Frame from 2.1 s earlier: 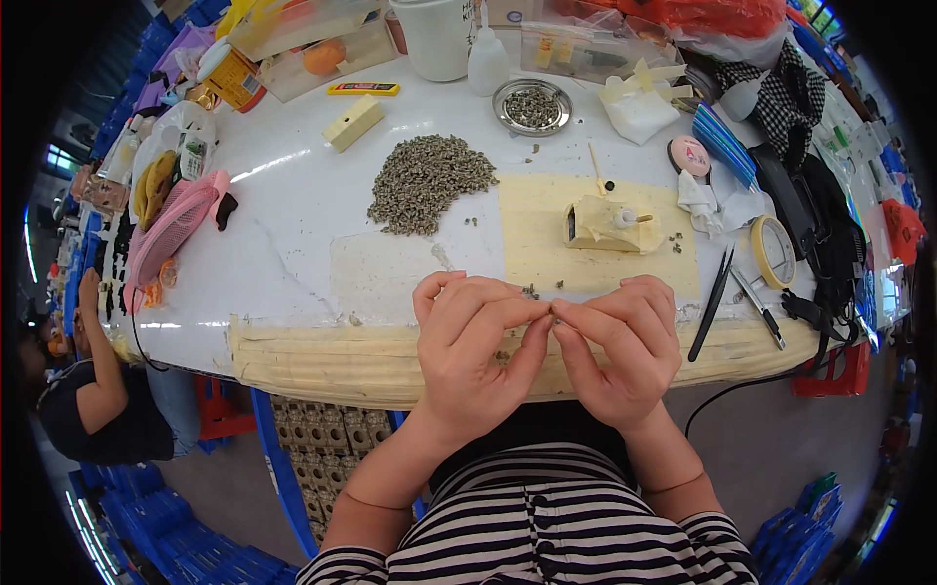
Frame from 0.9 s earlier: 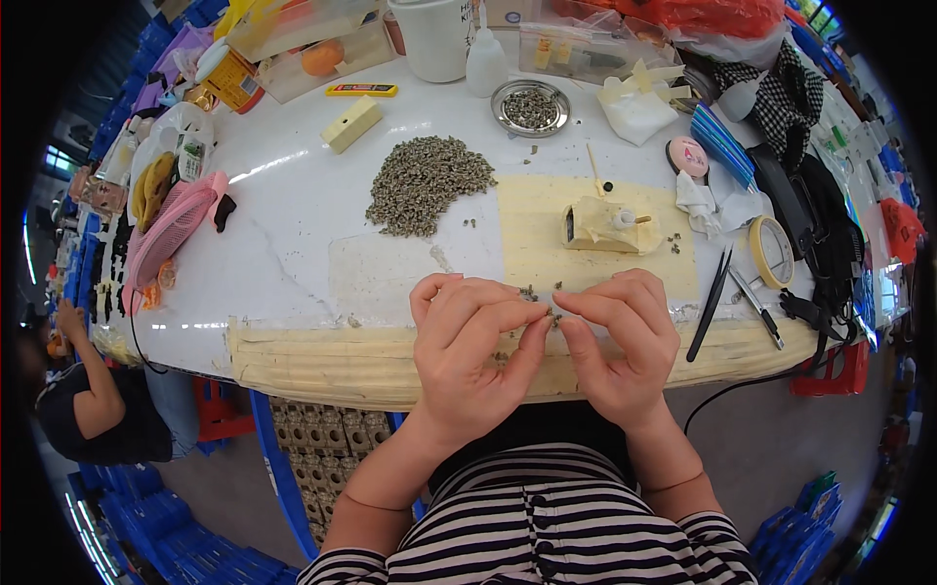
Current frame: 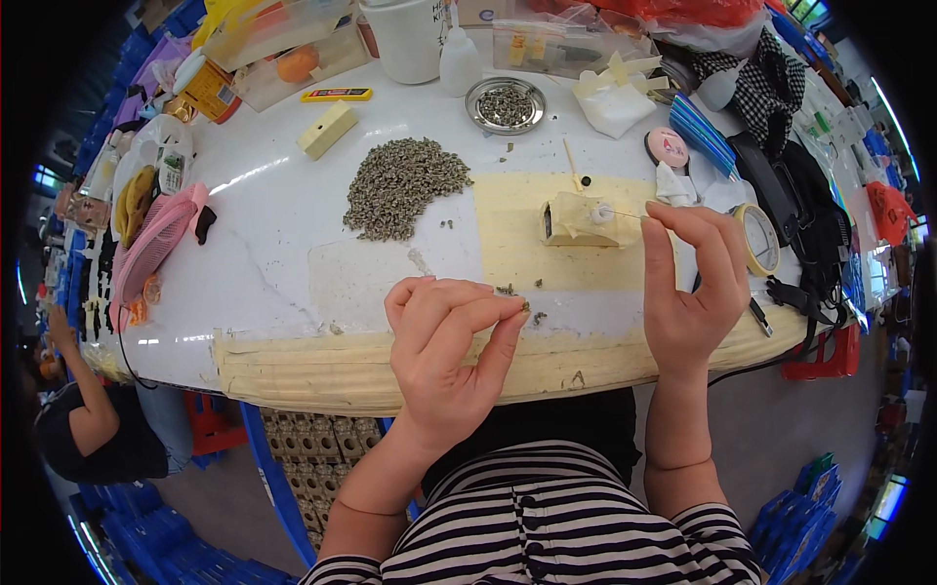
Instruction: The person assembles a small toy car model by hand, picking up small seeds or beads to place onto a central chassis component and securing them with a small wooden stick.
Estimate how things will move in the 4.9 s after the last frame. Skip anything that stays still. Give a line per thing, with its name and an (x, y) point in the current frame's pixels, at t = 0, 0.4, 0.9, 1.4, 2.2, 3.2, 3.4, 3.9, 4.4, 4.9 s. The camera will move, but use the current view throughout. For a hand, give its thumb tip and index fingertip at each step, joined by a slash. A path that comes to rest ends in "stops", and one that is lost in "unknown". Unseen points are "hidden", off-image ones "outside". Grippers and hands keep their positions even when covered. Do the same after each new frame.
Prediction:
tiny metal part: (526, 306) (529, 309) (529, 309) (527, 309) (527, 312) (524, 317) (529, 315) (543, 319) (536, 315) (526, 308)
needle applicator with short wooden handle: (635, 216) (572, 300) (565, 301) (627, 270) (615, 200) stops
left hand: (514, 315)/(512, 306) (517, 317)/(514, 309) (518, 314)/(513, 309) (516, 317)/(513, 308) (514, 322)/(512, 313) (516, 323)/(516, 315) (515, 322)/(513, 314) (523, 331)/(526, 325) (521, 325)/(521, 320) (513, 321)/(511, 313)
right hand: (643, 226)/(652, 218) (595, 292)/(581, 274) (580, 295)/(571, 281) (637, 263)/(631, 253) (531, 320)/(535, 309) (526, 326)/(536, 307) (524, 328)/(529, 302) (540, 311)/(542, 311) (540, 313)/(542, 312) (541, 322)/(543, 306)

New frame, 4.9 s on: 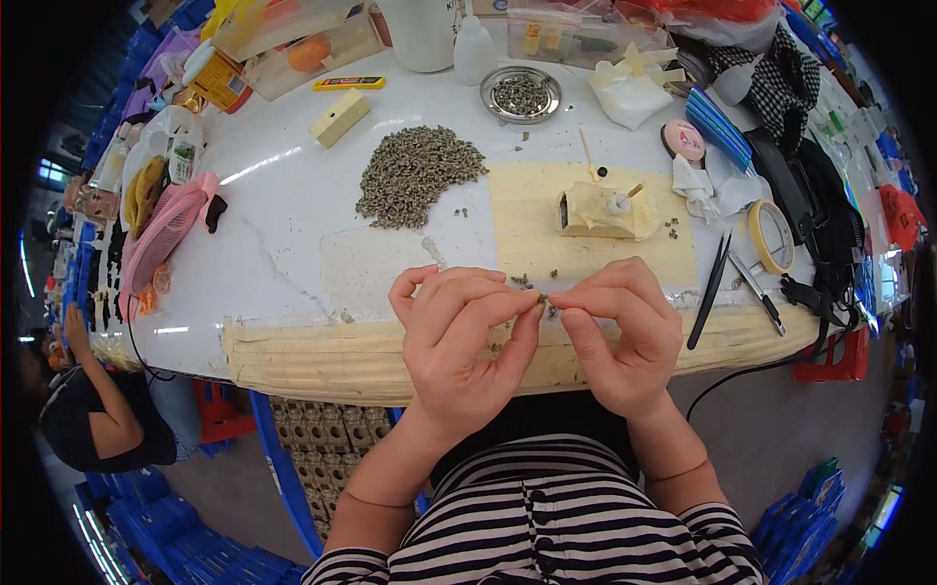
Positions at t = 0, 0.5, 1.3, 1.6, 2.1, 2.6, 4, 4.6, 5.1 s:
needle applicator with short wooden handle: (632, 192) (632, 192) (632, 192) (632, 192) (631, 194) (605, 286) (659, 206) (637, 200) (637, 200)
right hand: (556, 313)/(560, 296) (550, 311)/(560, 300) (551, 303)/(564, 300) (565, 291)/(575, 291) (643, 191)/(649, 182) (619, 279)/(613, 265) (679, 203)/(680, 205) (569, 292)/(573, 284) (551, 305)/(555, 291)

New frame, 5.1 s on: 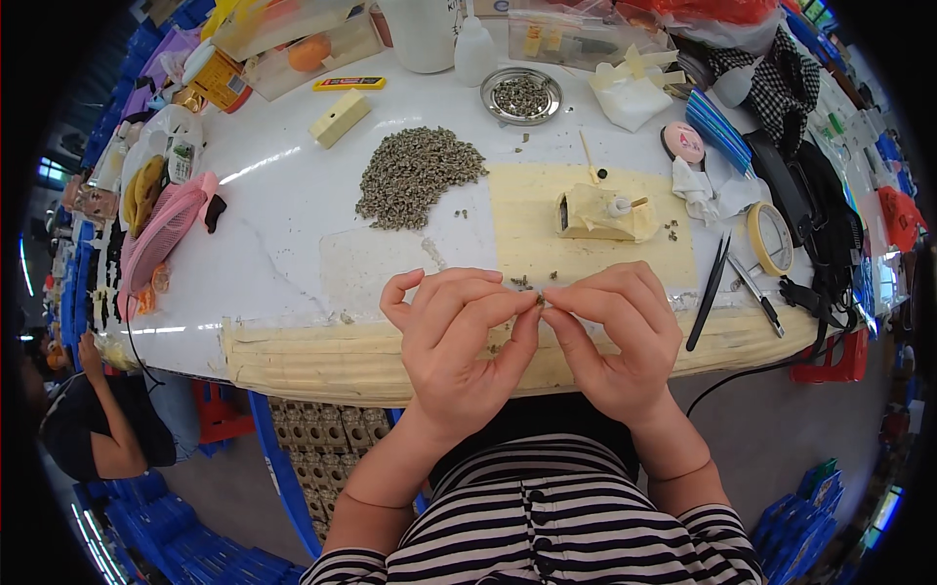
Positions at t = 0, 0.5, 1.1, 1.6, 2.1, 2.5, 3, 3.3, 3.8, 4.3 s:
tiny metal part: (540, 300) (558, 312) (554, 305) (551, 302) (556, 305) (546, 301) stops
left hand: (522, 312)/(523, 302) (536, 323)/(543, 314) (537, 317)/(541, 307) (531, 315)/(536, 305) (536, 315)/(542, 305) (529, 312)/(532, 303) (535, 316)/(537, 303) (534, 315)/(540, 304) (532, 314)/(535, 302) (530, 312)/(531, 303)
right hand: (552, 306)/(556, 292) (556, 308)/(558, 312) (558, 300)/(568, 301) (557, 302)/(570, 302) (558, 298)/(567, 299) (547, 319)/(556, 309) (546, 312)/(554, 291) (547, 311)/(556, 296) (547, 310)/(557, 294) (578, 290)/(584, 272)

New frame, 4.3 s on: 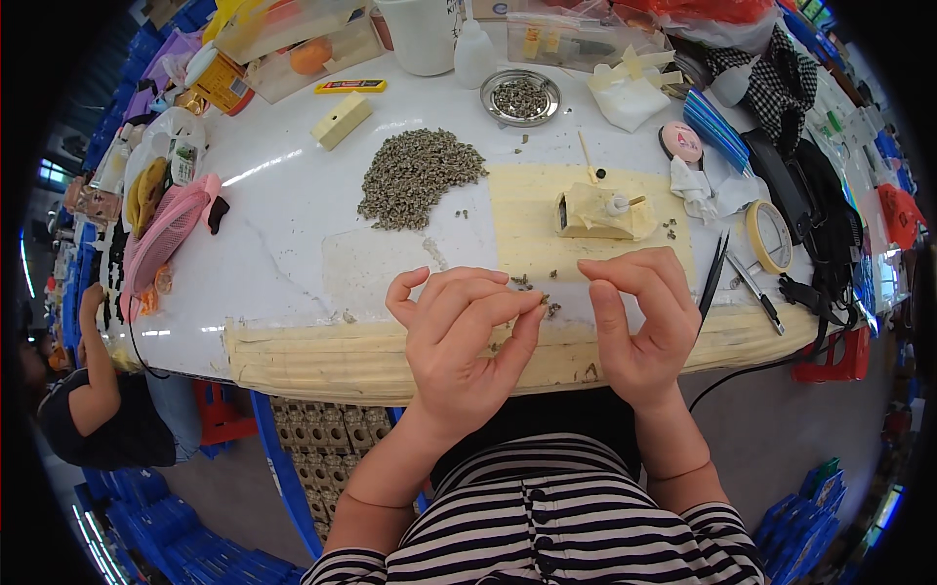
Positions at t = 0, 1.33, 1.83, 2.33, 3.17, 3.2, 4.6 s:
needle applicator with short wooden handle: (635, 200) (635, 205) (595, 284) (588, 288) (656, 209) (656, 203) (633, 207)
right hand: (576, 289)/(582, 271) (650, 205)/(661, 206) (610, 274)/(594, 263) (599, 279)/(590, 271) (678, 201)/(679, 203) (676, 198)/(679, 200) (549, 312)/(547, 294)

